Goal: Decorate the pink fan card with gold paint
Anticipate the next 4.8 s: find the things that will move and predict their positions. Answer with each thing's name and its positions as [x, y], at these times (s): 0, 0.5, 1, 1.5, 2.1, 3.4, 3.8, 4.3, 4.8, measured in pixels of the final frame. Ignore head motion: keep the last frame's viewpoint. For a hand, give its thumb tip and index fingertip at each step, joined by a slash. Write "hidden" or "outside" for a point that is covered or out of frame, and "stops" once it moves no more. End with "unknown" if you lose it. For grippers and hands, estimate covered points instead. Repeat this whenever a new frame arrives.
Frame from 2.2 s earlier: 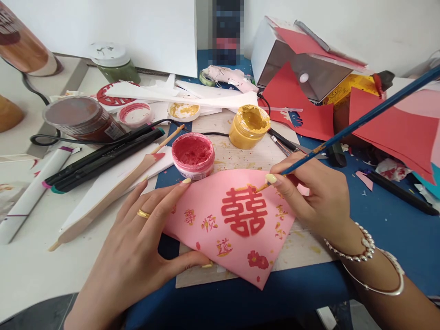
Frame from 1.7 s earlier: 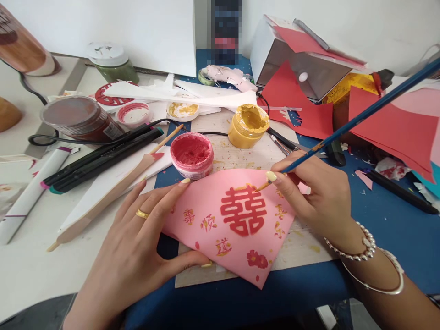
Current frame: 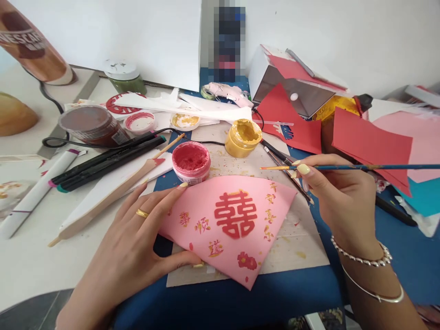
blue-handled paintbrush: [351, 167] [344, 180] [333, 182] [332, 183] [330, 183] [336, 182] [333, 183] [339, 181] [340, 181]
right hand: [300, 169]/[297, 167] [290, 185]/[287, 189] [282, 190]/[278, 192] [280, 191]/[276, 191] [277, 192]/[274, 192] [282, 188]/[280, 192] [280, 191]/[276, 192] [283, 190]/[281, 193] [284, 189]/[283, 194]

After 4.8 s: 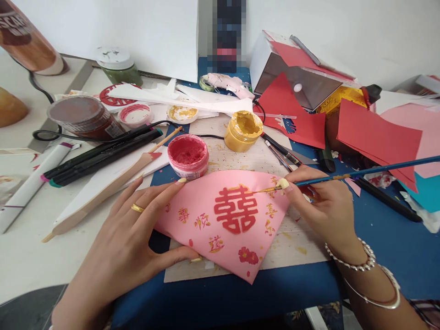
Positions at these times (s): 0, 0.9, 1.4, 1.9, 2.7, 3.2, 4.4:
blue-handled paintbrush: [346, 176] [344, 181] [343, 180] [342, 183] [368, 174] [299, 84] [296, 83]
right hand: [285, 184]/[284, 189] [280, 190]/[279, 192] [278, 189]/[277, 192] [278, 192]/[277, 192] [317, 172]/[316, 176] [258, 108]/[258, 115] [258, 107]/[266, 120]

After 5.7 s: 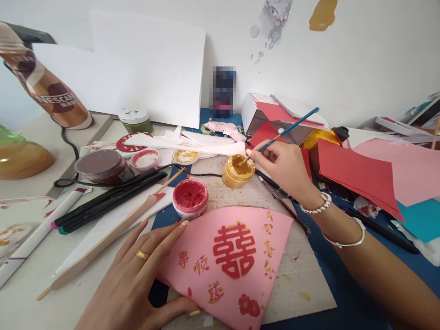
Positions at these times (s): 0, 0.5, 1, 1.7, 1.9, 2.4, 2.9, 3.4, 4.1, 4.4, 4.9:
blue-handled paintbrush: [280, 136] [312, 178] [328, 223] [323, 225] [324, 227] [324, 226] [326, 226] [329, 224] [333, 223] [329, 226] [327, 228]
right hand: [252, 153]/[257, 162] [286, 182]/[288, 194] [282, 228]/[278, 230] [278, 231]/[275, 231] [278, 231]/[274, 233] [278, 231]/[274, 233] [279, 230]/[277, 233] [280, 227]/[280, 232] [283, 225]/[282, 228] [280, 231]/[279, 232] [277, 232]/[276, 233]

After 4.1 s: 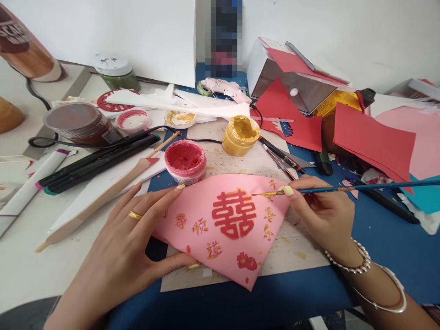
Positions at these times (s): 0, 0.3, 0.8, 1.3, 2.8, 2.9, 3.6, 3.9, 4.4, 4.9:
blue-handled paintbrush: [346, 189] [340, 192] [339, 193] [339, 195] hidden hidden [291, 282] [290, 279] [290, 280] [287, 280]
right hand: [286, 192]/[285, 194] [282, 197]/[281, 198] [279, 198]/[278, 199] [278, 199]/[275, 200] unknown

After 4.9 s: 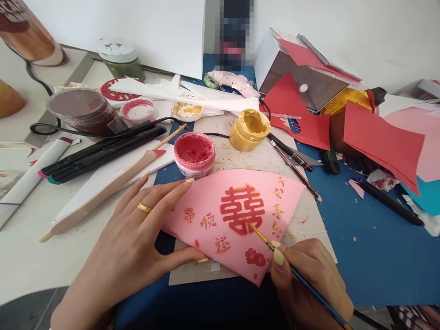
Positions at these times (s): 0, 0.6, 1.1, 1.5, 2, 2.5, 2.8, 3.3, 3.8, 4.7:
blue-handled paintbrush: [299, 276] [299, 276] [299, 276] [299, 278] [300, 280] [301, 282] [295, 282] [277, 285] [278, 284] [284, 286]
right hand: [275, 253]/[275, 255] [278, 252]/[277, 261] [281, 252]/[278, 262] [284, 253]/[281, 266] [284, 256]/[283, 269] [284, 255]/[284, 272] [291, 269]/[284, 274] [266, 274]/[264, 269] [265, 270]/[263, 268] [274, 267]/[271, 271]

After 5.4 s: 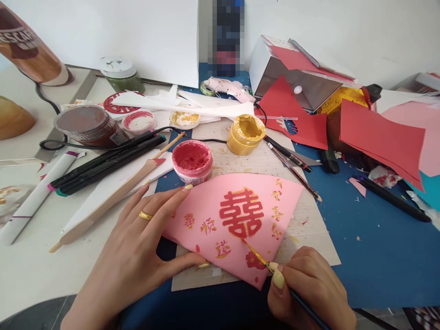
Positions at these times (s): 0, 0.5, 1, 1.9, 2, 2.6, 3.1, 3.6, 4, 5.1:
blue-handled paintbrush: [287, 286] [295, 287] [300, 285] [421, 88] [341, 80] [278, 95] [281, 90] [318, 78] [355, 81] [355, 299]
right hand: [278, 269]/[274, 278] [281, 265]/[278, 280] [285, 263]/[283, 273] [315, 110]/[312, 126] [285, 101]/[285, 115] [257, 114]/[257, 120] [257, 111]/[257, 117] [281, 91]/[284, 112] [292, 98]/[293, 113] [298, 263]/[299, 274]

